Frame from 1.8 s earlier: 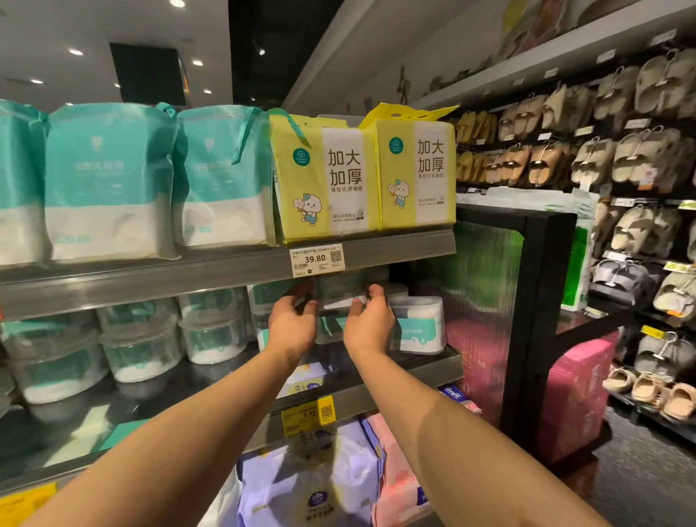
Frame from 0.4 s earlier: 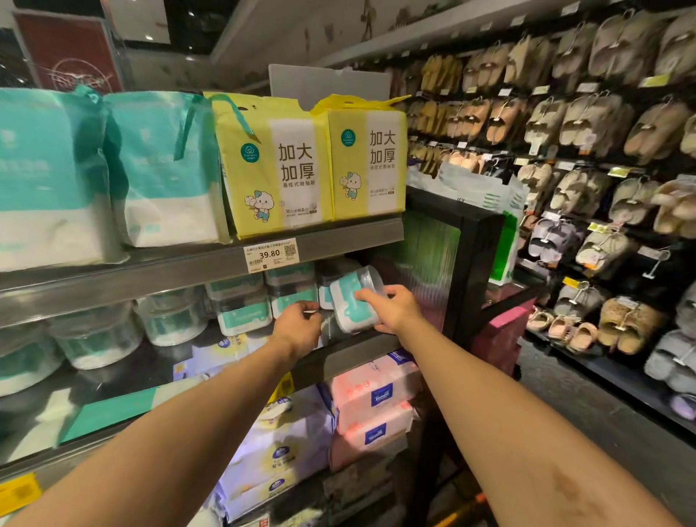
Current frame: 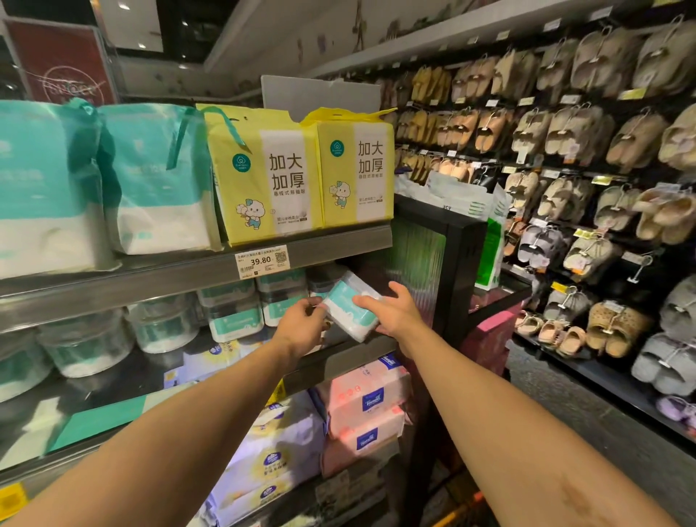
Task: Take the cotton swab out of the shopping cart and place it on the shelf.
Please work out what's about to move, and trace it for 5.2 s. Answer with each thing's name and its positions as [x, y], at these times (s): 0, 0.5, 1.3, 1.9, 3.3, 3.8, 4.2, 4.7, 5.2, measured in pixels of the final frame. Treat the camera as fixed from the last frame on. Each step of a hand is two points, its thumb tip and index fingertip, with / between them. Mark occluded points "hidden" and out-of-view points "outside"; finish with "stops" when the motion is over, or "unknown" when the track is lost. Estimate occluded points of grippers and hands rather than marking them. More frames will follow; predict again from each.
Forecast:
rectangular swab box with teal label: [351, 305] [352, 281] [327, 267] stops
left hand: [323, 303]/[323, 302] [330, 297]/[325, 288] [316, 287]/[309, 285] [345, 308]/[350, 308] outside outside outside outside outside
right hand: [356, 300]/[389, 285] [355, 278]/[376, 261] [344, 273]/[354, 271] [379, 305]/[377, 307] outside outside outside outside outside

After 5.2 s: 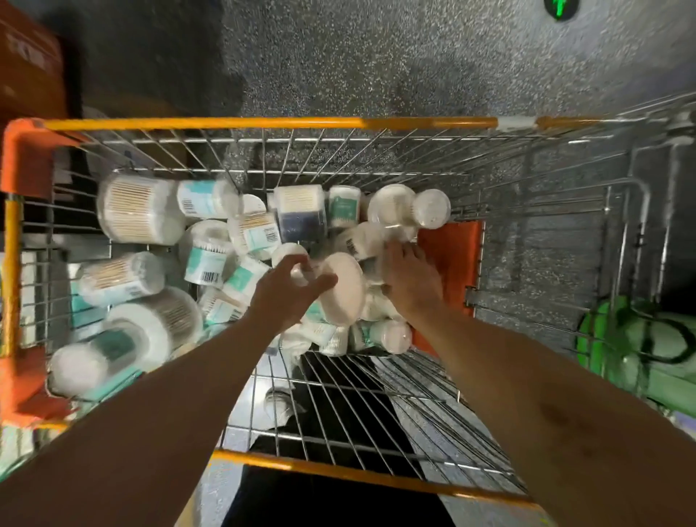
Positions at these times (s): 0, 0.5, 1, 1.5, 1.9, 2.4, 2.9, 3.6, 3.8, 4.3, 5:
round cotton swab tub: [332, 290] [221, 331] hidden hidden hidden hidden hidden hidden hidden hidden hidden
rectangular box of black and white swabs: [383, 266] [325, 303] hidden hidden hidden hidden hidden hidden hidden hidden hidden
left hand: [334, 277]/[312, 263] [163, 350]/[175, 325] unknown
right hand: [385, 289]/[394, 244] [306, 336]/[341, 266] unknown

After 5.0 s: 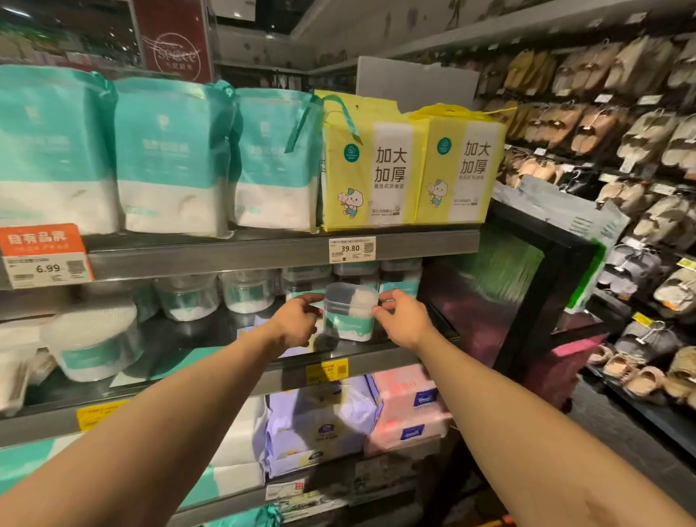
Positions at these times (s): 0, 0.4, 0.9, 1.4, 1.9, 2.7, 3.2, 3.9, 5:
rectangular box of black and white swabs: [351, 311] [390, 305] [408, 296] stops
rectangular box of black and white swabs: hidden hidden hidden hidden hidden outside outside outside [357, 426]
round cotton swab tub: hidden hidden hidden hidden outside outside outside outside [446, 460]
left hand: [303, 319]/[321, 301] [348, 316]/[367, 302] [387, 307]/[391, 288] [438, 362]/[445, 364] outside outside outside outside [386, 454]/[352, 364]
right hand: [373, 310]/[382, 301] [423, 306]/[417, 302] [434, 307]/[431, 297] [479, 377]/[473, 375] outside outside outside outside [416, 447]/[479, 410]

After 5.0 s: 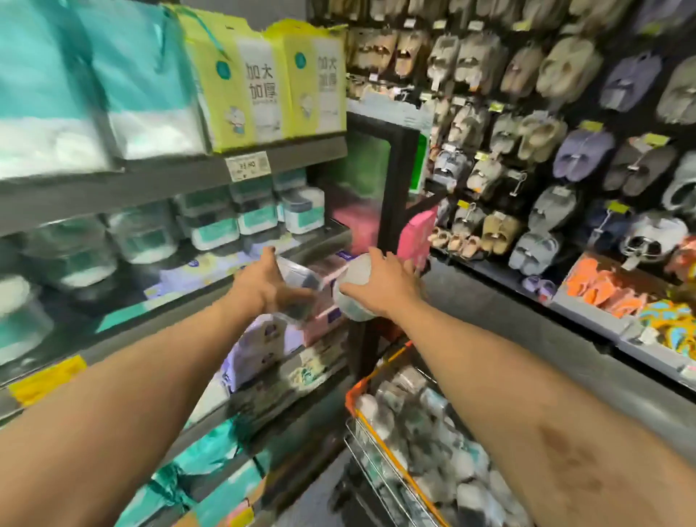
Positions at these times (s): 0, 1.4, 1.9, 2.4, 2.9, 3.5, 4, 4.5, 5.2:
rectangular box of black and white swabs: [296, 289] [135, 355] [101, 374] [153, 286] [220, 245] [248, 243] [265, 232] [267, 222] [267, 222]
round cotton swab tub: [359, 287] [120, 277] [77, 284] [79, 278] [79, 278] [79, 278] [79, 278] [79, 278] hidden
left hand: [321, 293]/[276, 254] [139, 325]/[108, 304] [100, 341]/[83, 327] [139, 239]/[149, 263] [193, 218]/[193, 224] [220, 232]/[224, 229] [237, 225]/[245, 219] [278, 222]/[281, 219] [404, 357]/[408, 360]
right hand: [339, 285]/[371, 254] [125, 251]/[123, 245] [83, 261]/[111, 259] [162, 218]/[171, 237] [222, 209]/[229, 225] [262, 206]/[267, 221] [288, 206]/[290, 217] [326, 225]/[321, 234] [445, 384]/[441, 391]

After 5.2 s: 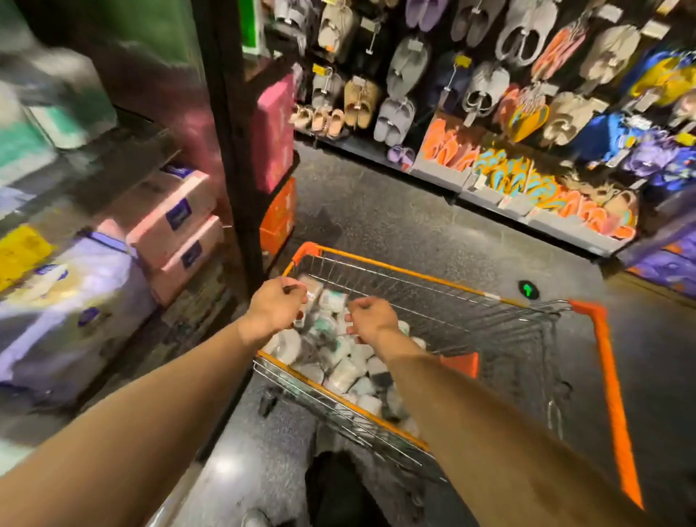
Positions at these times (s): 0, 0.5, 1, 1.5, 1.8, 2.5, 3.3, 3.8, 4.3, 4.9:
round cotton swab tub: hidden hidden [414, 378] [403, 388] [403, 397] [396, 372] [311, 302] [305, 301] [305, 303] [249, 284]
round cotton swab tub with wooden sticks: [308, 289] [308, 289] [308, 289] [308, 289] [308, 289] [308, 289] [308, 289] [303, 293] [307, 293] [297, 249]
left hand: [301, 291]/[306, 294] [367, 323]/[367, 325] [390, 351]/[388, 357] [384, 370]/[384, 373] [380, 374]/[379, 377] [368, 370]/[361, 355] [320, 295]/[294, 289] [320, 286]/[300, 294] [316, 290]/[300, 294] [237, 256]/[233, 274]
right hand: [350, 304]/[348, 313] [403, 349]/[401, 359] [424, 381]/[430, 382] [397, 401]/[407, 383] [396, 398]/[402, 385] [391, 359]/[413, 370] [339, 290]/[337, 300] [314, 295]/[316, 277] [308, 303]/[325, 274] [286, 264]/[321, 228]

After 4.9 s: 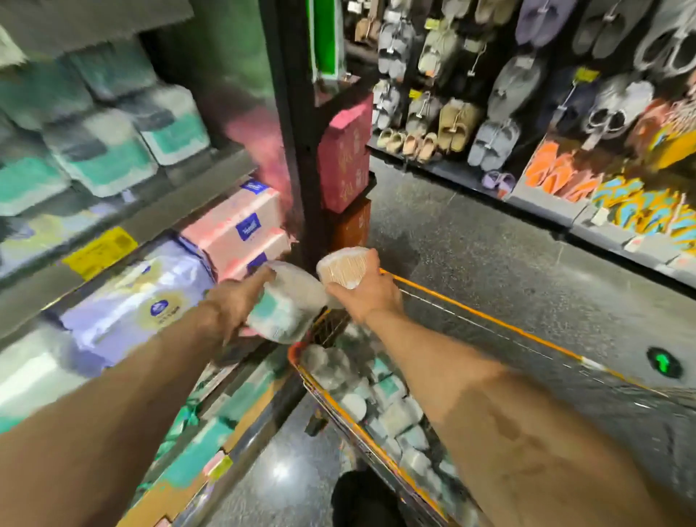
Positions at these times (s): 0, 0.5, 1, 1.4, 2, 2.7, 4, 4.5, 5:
round cotton swab tub: [285, 302] outside outside outside outside outside outside outside outside
round cotton swab tub with wooden sticks: [346, 272] [103, 231] outside outside outside outside outside stops
left hand: [276, 273]/[271, 290] outside outside outside outside outside outside unknown
right hand: [328, 286]/[373, 252] [38, 267]/[147, 194] outside outside outside outside outside outside outside

